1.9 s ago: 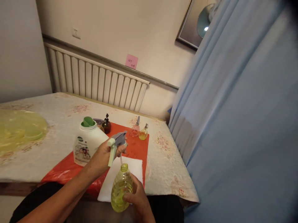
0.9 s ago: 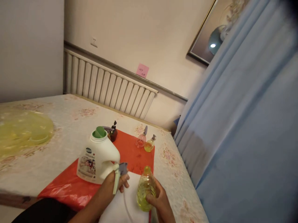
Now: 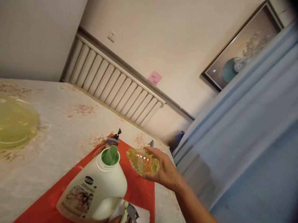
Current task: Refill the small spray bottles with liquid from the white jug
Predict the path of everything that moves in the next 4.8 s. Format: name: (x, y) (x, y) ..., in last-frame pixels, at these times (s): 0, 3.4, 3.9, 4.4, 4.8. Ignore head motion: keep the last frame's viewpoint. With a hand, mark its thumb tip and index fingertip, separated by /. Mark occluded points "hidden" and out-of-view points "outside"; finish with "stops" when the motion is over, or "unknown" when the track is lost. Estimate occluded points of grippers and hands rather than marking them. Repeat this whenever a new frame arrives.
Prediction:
ribbed yellow spray bottle: (143, 162) (152, 178) outside outside outside
grey spray head with pale green trigger: hidden outside (130, 207) (154, 202) (162, 213)
right hand: (142, 177)/(144, 149) (149, 196)/(152, 163) outside/(167, 212) outside outside

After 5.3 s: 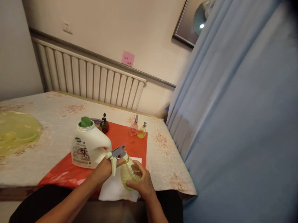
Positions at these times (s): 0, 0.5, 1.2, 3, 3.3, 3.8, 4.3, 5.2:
ribbed yellow spray bottle: (130, 175) (125, 184) (126, 182) (127, 182) (127, 182) (126, 183) (126, 183) (128, 185)
grey spray head with pale green trigger: (117, 154) (121, 156) (125, 154) (125, 153) (126, 153) (126, 152) (127, 151) (131, 152)
left hand: (126, 159)/(128, 157) (127, 164)/(127, 160) (130, 162)/(129, 156) (133, 159)/(134, 154) (132, 158)/(133, 154) (133, 159)/(133, 156) (133, 159)/(131, 158) (134, 159)/(134, 158)
right hand: (126, 186)/(133, 161) (124, 191)/(127, 166) (125, 189)/(127, 165) (127, 189)/(128, 166) (128, 189)/(128, 165) (127, 189)/(127, 166) (128, 189)/(128, 166) (132, 190)/(130, 168)

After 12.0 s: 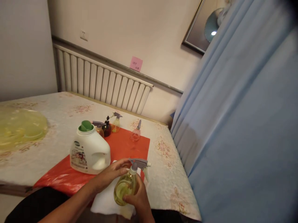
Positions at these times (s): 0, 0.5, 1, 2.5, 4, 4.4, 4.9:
smooth yellow spray bottle: (125, 189) (121, 200) (120, 203) (117, 204) (118, 202) stops
grey spray head with white collar: (139, 164) (134, 169) (134, 170) (128, 168) (126, 164) (126, 162) (125, 153)
left hand: (127, 169)/(132, 162) (131, 178)/(136, 176) (131, 180)/(133, 175) (128, 181)/(129, 180) (125, 182)/(130, 172) (127, 176)/(129, 173) (127, 168)/(128, 167)
right hand: (123, 198)/(129, 170) (118, 213)/(126, 177) (117, 216)/(124, 179) (113, 216)/(121, 183) (113, 217)/(121, 180) (113, 213)/(123, 176) (112, 218)/(124, 178)

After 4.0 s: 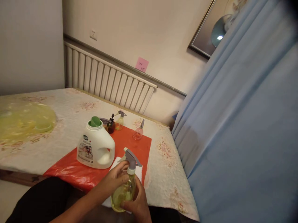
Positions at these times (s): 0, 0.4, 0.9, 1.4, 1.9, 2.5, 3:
grey spray head with white collar: (132, 159) (133, 157) (133, 149) (136, 149) (147, 166) (140, 157) (134, 152)
left hand: (132, 176)/(135, 167) (134, 169)/(135, 167) (135, 162)/(134, 161) (135, 164)/(136, 164) (140, 175)/(139, 178) (137, 167)/(140, 165) (134, 164)/(136, 159)

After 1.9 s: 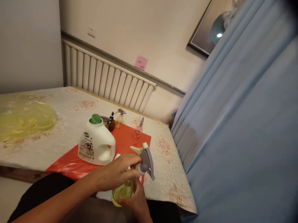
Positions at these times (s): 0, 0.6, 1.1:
grey spray head with white collar: (146, 160) (140, 153) (134, 148)
left hand: (140, 169)/(138, 172) (137, 162)/(140, 160) (134, 159)/(136, 154)

